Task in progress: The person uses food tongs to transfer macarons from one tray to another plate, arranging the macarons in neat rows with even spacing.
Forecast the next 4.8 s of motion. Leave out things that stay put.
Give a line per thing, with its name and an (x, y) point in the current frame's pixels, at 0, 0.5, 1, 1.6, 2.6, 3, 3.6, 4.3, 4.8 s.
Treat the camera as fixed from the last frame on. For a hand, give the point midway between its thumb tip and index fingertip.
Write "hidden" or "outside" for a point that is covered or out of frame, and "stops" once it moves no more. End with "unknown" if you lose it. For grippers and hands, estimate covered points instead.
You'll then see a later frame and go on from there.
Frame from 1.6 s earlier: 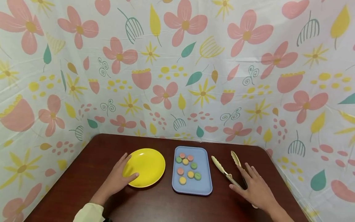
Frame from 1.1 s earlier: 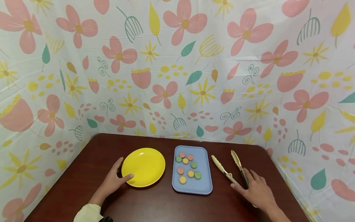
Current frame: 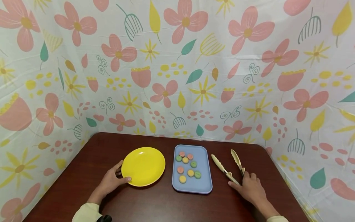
cream-tipped metal food tongs: (235, 171) (236, 171) (238, 171) (235, 173) (221, 180) (220, 179) (219, 175) (200, 163) (182, 156)
green macaron: (197, 175) (197, 175) (197, 175) (197, 175) (197, 175) (198, 174) (196, 168) (180, 156) (163, 151)
right hand: (244, 177) (246, 176) (248, 177) (246, 178) (232, 184) (231, 185) (231, 180) (212, 167) (194, 159)

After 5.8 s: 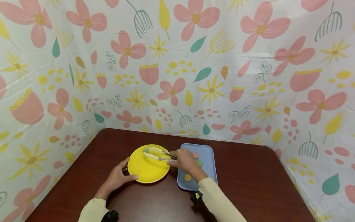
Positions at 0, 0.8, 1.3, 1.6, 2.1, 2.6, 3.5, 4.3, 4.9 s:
cream-tipped metal food tongs: (161, 155) (157, 156) (172, 153) (186, 156) (206, 168) (218, 177) (218, 180) (208, 165) (187, 155)
orange-yellow macaron: (196, 172) (196, 172) (196, 172) (196, 172) (196, 172) (196, 172) (196, 172) (185, 157) (168, 149)
right hand: (173, 158) (170, 159) (185, 157) (198, 160) (219, 173) (229, 182) (231, 186) (219, 170) (200, 159)

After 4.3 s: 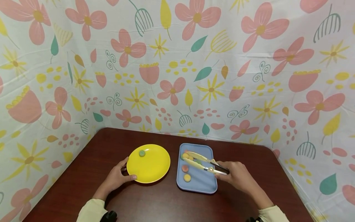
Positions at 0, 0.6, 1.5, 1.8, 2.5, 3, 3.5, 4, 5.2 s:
cream-tipped metal food tongs: (207, 164) (187, 154) (166, 155) (165, 156) (171, 154) (188, 156) (205, 171) (211, 180) (210, 184)
orange-yellow macaron: (185, 156) (168, 148) (151, 151) stops
right hand: (219, 169) (200, 159) (179, 159) (178, 159) (184, 159) (201, 160) (216, 174) (223, 185) (222, 187)

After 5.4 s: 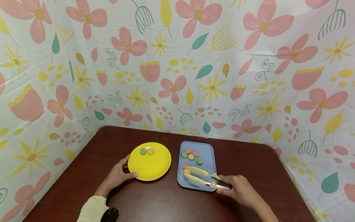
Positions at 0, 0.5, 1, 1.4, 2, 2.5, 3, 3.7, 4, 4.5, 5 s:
cream-tipped metal food tongs: (210, 179) (196, 164) (183, 156) (175, 155) (174, 155) (183, 152) (200, 161) (208, 171) (207, 172) (207, 172) (204, 167)
yellow macaron: (187, 171) (176, 158) (164, 151) (159, 150) stops
right hand: (222, 183) (209, 169) (195, 160) (189, 160) (186, 161) (194, 156) (212, 165) (220, 175) (219, 175) (219, 175) (217, 171)

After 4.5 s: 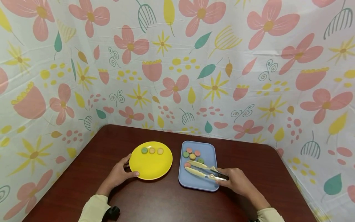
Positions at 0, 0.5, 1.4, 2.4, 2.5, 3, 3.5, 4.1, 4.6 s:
cream-tipped metal food tongs: (209, 172) (206, 167) (173, 152) (160, 157) (160, 157) (169, 154) (199, 155) (220, 167) (221, 168)
pink macaron: (187, 165) (185, 160) (153, 149) (143, 156) stops
right hand: (221, 175) (218, 171) (185, 156) (172, 161) (172, 161) (182, 158) (210, 160) (233, 171) (234, 174)

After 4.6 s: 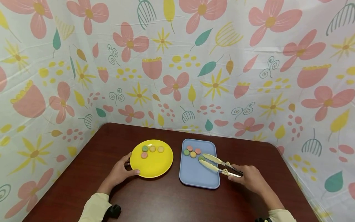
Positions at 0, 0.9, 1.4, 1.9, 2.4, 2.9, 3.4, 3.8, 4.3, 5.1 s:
cream-tipped metal food tongs: (222, 166) (221, 164) (210, 157) (189, 152) (175, 154) (169, 157) (176, 153) (199, 149) (215, 153) (217, 156)
green macaron: (201, 158) (200, 157) (189, 153) (169, 149) (157, 151) (152, 154) stops
right hand: (235, 171) (234, 169) (223, 161) (202, 156) (188, 158) (182, 160) (188, 157) (211, 153) (228, 157) (229, 160)

